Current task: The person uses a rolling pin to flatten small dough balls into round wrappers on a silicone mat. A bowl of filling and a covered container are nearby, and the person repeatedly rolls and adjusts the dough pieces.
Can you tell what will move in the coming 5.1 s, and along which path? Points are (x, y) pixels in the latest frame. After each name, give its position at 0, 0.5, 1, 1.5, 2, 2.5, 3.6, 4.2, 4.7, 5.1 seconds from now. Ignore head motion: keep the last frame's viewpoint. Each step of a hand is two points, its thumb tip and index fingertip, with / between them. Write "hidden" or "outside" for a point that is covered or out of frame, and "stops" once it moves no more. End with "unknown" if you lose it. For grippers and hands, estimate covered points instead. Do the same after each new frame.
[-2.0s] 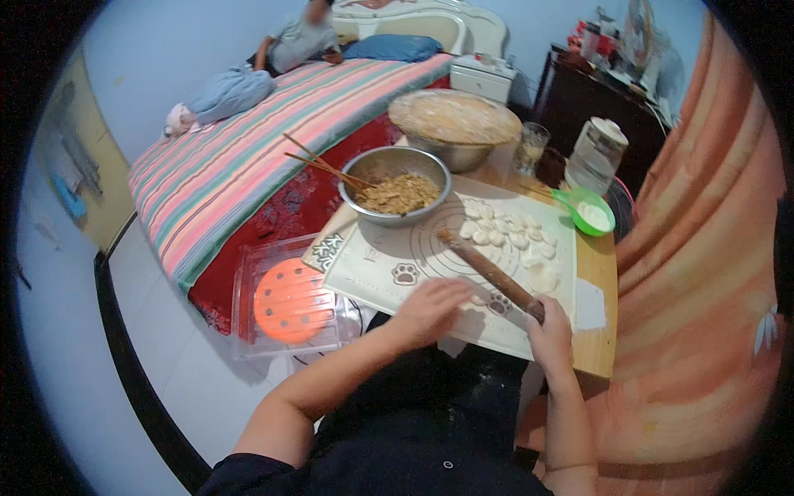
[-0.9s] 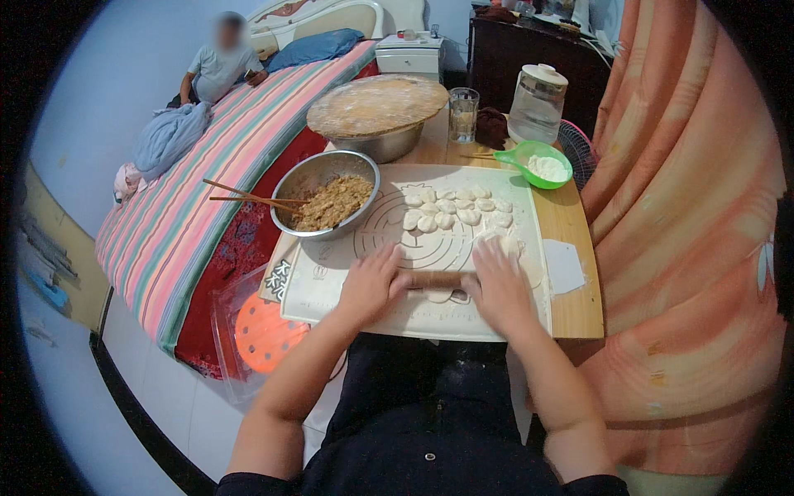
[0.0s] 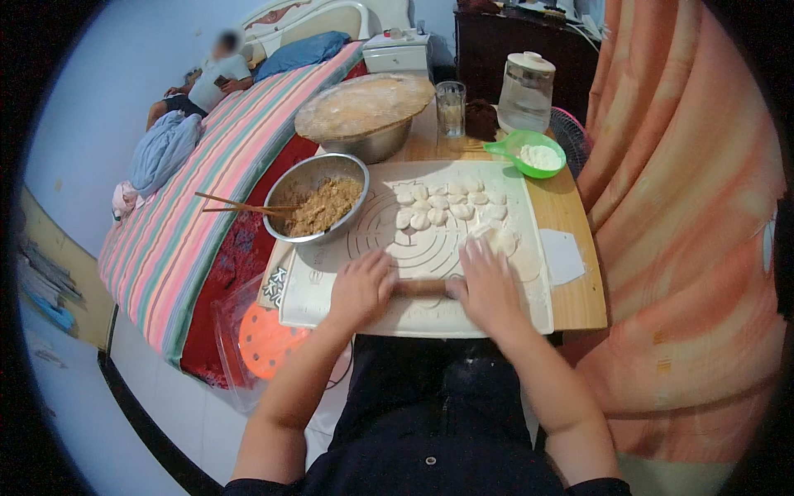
wooden rolling pin: (426, 286) (430, 291) (423, 280) (408, 279) (404, 308) (426, 311) (460, 242) (447, 245) (446, 244) (416, 275)
small white dough piece: (424, 296) (421, 297) (417, 298) (409, 279) (407, 288) (420, 291) hidden (480, 241) stops
small white dough piece: hidden hidden hidden hidden hidden hidden (424, 294) (402, 245) (409, 256) (414, 267)
left hand: (394, 281)/(386, 257) (402, 287)/(403, 265) (399, 272)/(397, 256) (376, 274)/(366, 250) (401, 289)/(404, 272) (418, 282)/(412, 273) (425, 301)/(430, 267) (411, 262)/(410, 252) (440, 307)/(441, 276) (398, 283)/(388, 249)
right hand: (450, 285)/(466, 246) (464, 301)/(463, 271) (447, 277)/(461, 246) (431, 270)/(449, 236) (456, 310)/(442, 295) (472, 306)/(461, 292) (497, 284)/(506, 261) (494, 286)/(499, 261) (495, 283)/(499, 259) (452, 292)/(453, 257)

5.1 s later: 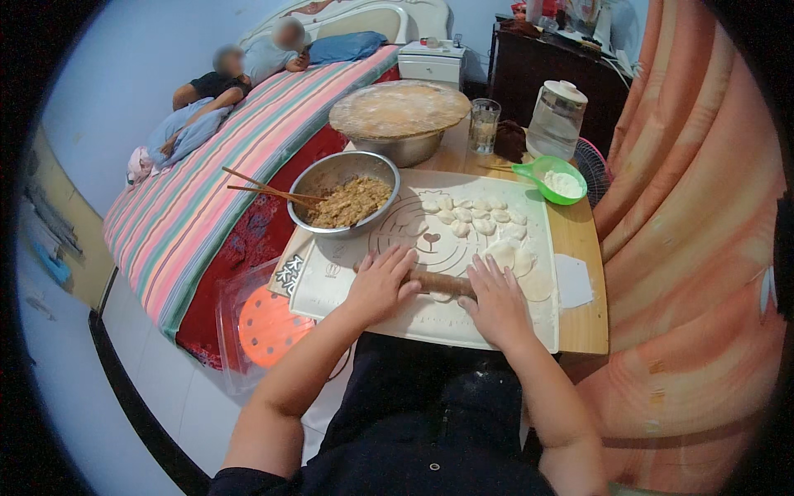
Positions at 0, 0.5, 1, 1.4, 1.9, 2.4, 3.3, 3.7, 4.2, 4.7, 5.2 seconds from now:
wooden rolling pin: (434, 281) (432, 300) (439, 294) (431, 282) (438, 282) (439, 283) (442, 300) (440, 306) (451, 301) stops
small white dough piece: (434, 275) (440, 289) (447, 289) (438, 300) (442, 300) (443, 300) (438, 280) (439, 290) (490, 258) (491, 261) hidden
left hand: (416, 287)/(410, 252) (409, 333)/(407, 288) (446, 285)/(452, 281) (405, 274)/(406, 250) (408, 291)/(399, 251) (411, 277)/(403, 249) (437, 283)/(437, 268) (433, 287)/(428, 278) (489, 242)/(493, 232) (497, 254)/(486, 236) (498, 230)/(489, 229)
right hand: (467, 303)/(473, 269) (470, 332)/(482, 291) (471, 308)/(475, 288) (459, 286)/(475, 257) (466, 273)/(483, 246) (472, 279)/(490, 253) (480, 308)/(480, 289) stops

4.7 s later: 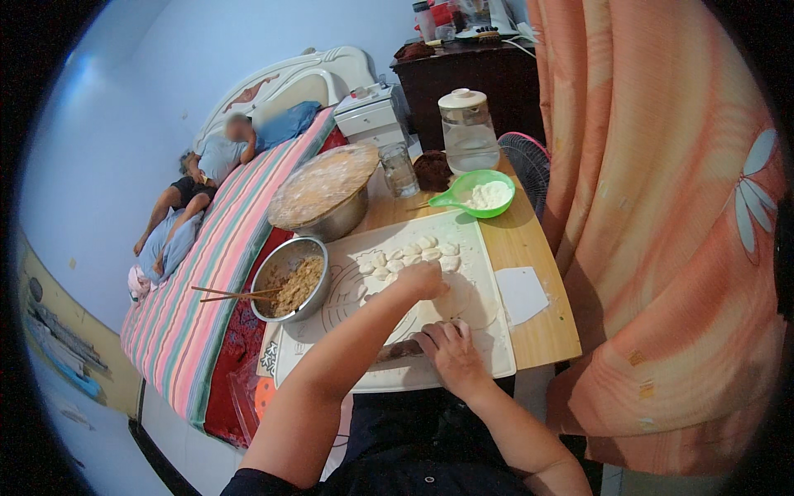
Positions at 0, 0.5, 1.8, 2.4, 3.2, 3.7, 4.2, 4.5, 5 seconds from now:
wooden rolling pin: (401, 348) (402, 348) (406, 327) (407, 314) (384, 342) (386, 356) (397, 373) (390, 346) (386, 359)
small white dough piece: (445, 295) hidden (435, 311) stops
small white dough piece: hidden hidden (342, 284) (360, 317) (384, 357) (382, 358) (381, 360) (384, 353) (394, 346)
left hand: (446, 288)/(434, 273) (438, 265)/(433, 266) (347, 288)/(343, 279) (407, 371)/(405, 338) (366, 355)/(350, 325) (363, 390)/(349, 354) (385, 360)/(392, 354) (367, 336)/(368, 314) (391, 351)/(399, 346)
right hand: (429, 352)/(419, 335) (431, 349)/(423, 335) (449, 338)/(446, 319) (453, 344)/(458, 321) (410, 341)/(422, 304) (424, 366)/(425, 337) (439, 379)/(425, 362) (413, 331)/(423, 296) (420, 371)/(415, 347)

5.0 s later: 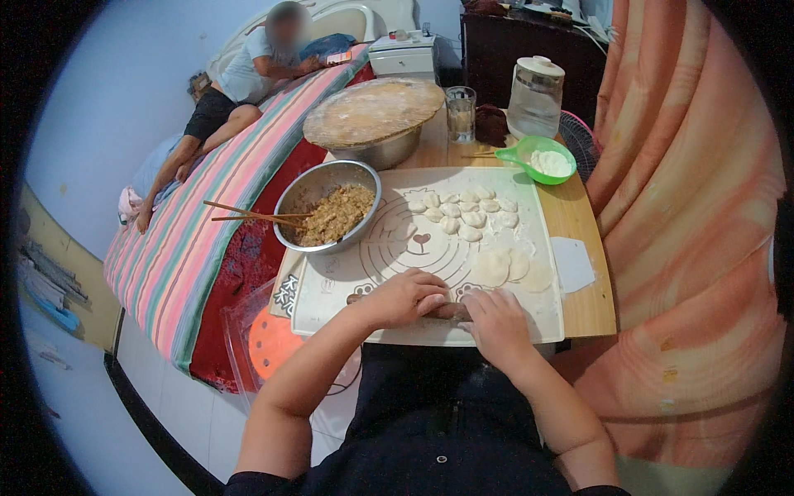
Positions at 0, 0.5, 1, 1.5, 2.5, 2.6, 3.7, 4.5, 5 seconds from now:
wooden rolling pin: (431, 309) (423, 298) (431, 304) (499, 248) (499, 246) (499, 246) (421, 293) (411, 288) (420, 313)
small white dough piece: (450, 295) (426, 312) (432, 316) (433, 308) (497, 268) stops
small white dough piece: hidden hidden hidden hidden hidden hidden (418, 306) (413, 289) (424, 297)
left hand: (437, 300)/(443, 296) (395, 297)/(390, 272) (406, 315)/(392, 279) (430, 342)/(425, 301) (438, 319)/(431, 280) (438, 319)/(431, 280) (384, 300)/(375, 268) (376, 315)/(360, 275) (419, 309)/(419, 290)
right hand: (465, 327)/(466, 300) (448, 295)/(465, 258) (464, 301)/(471, 262) (530, 297)/(542, 279) (531, 294)/(543, 280) (530, 293)/(542, 280) (461, 313)/(465, 286) (447, 295)/(454, 264) (453, 325)/(450, 302)

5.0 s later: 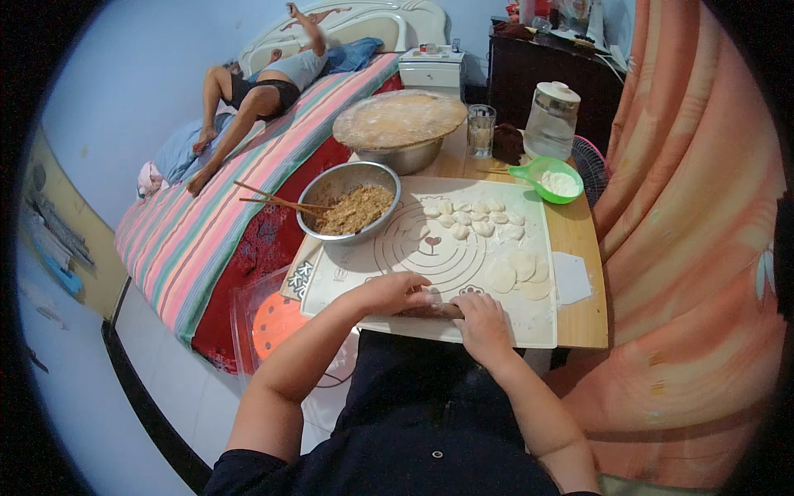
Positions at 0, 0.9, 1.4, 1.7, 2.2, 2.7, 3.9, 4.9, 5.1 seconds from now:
wooden rolling pin: (426, 309) (452, 320) (439, 300) (425, 292) (427, 311) (426, 314) (433, 316) (454, 299) (464, 275)
small white dough piece: (431, 295) (451, 281) (434, 295) (423, 304) (429, 295) (437, 297) (432, 296) (500, 273) (500, 273)
left hand: (425, 305)/(426, 288) (438, 290)/(449, 274) (409, 293)/(416, 278) (394, 296)/(392, 270) (405, 343)/(394, 304) (422, 308)/(431, 298) (426, 294)/(429, 274) (426, 296)/(437, 273) (428, 326)/(437, 290)
right hand: (454, 324)/(454, 302) (492, 334)/(491, 315) (472, 316)/(478, 291) (455, 299)/(468, 266) (469, 323)/(473, 284) (464, 323)/(459, 303) (463, 326)/(460, 301) (496, 319)/(505, 298) (501, 308)/(513, 288)

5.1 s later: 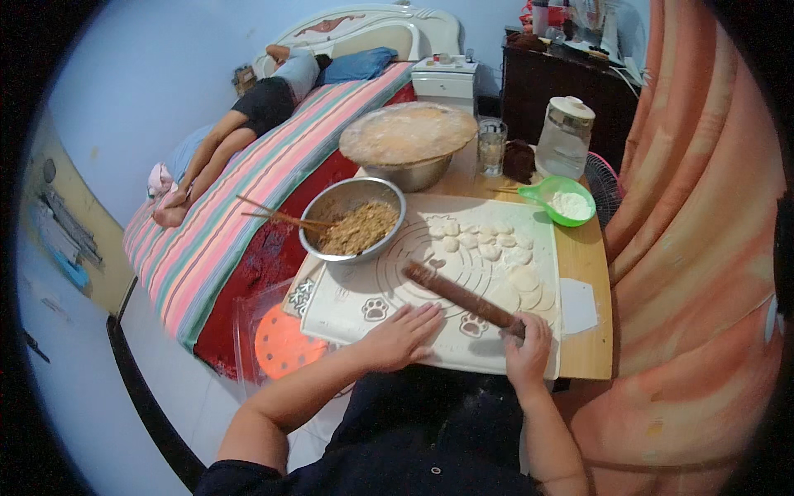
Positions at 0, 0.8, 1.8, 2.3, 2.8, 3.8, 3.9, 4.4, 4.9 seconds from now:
wooden rolling pin: (468, 299) (423, 326) (439, 350) (444, 315) (449, 314) (449, 302) (443, 313) (447, 339) (436, 334)
small white dough piece: hidden (429, 313) (443, 299) (451, 328) (453, 329) (453, 325) (449, 330) (450, 318) (440, 316)
left hand: (429, 349)/(440, 313) (400, 342)/(394, 303) (443, 311)/(442, 302) (417, 316)/(419, 288) (422, 327)/(415, 287) (421, 295)/(413, 266) (415, 311)/(409, 281) (446, 324)/(447, 321) (406, 330)/(405, 300)
right hand: (504, 334)/(518, 315) (450, 339)/(471, 301) (481, 364)/(474, 344) (476, 323)/(484, 292) (475, 326)/(497, 293) (478, 292)/(495, 267) (477, 318)/(491, 289) (479, 359)/(479, 335) (463, 350)/(474, 333)

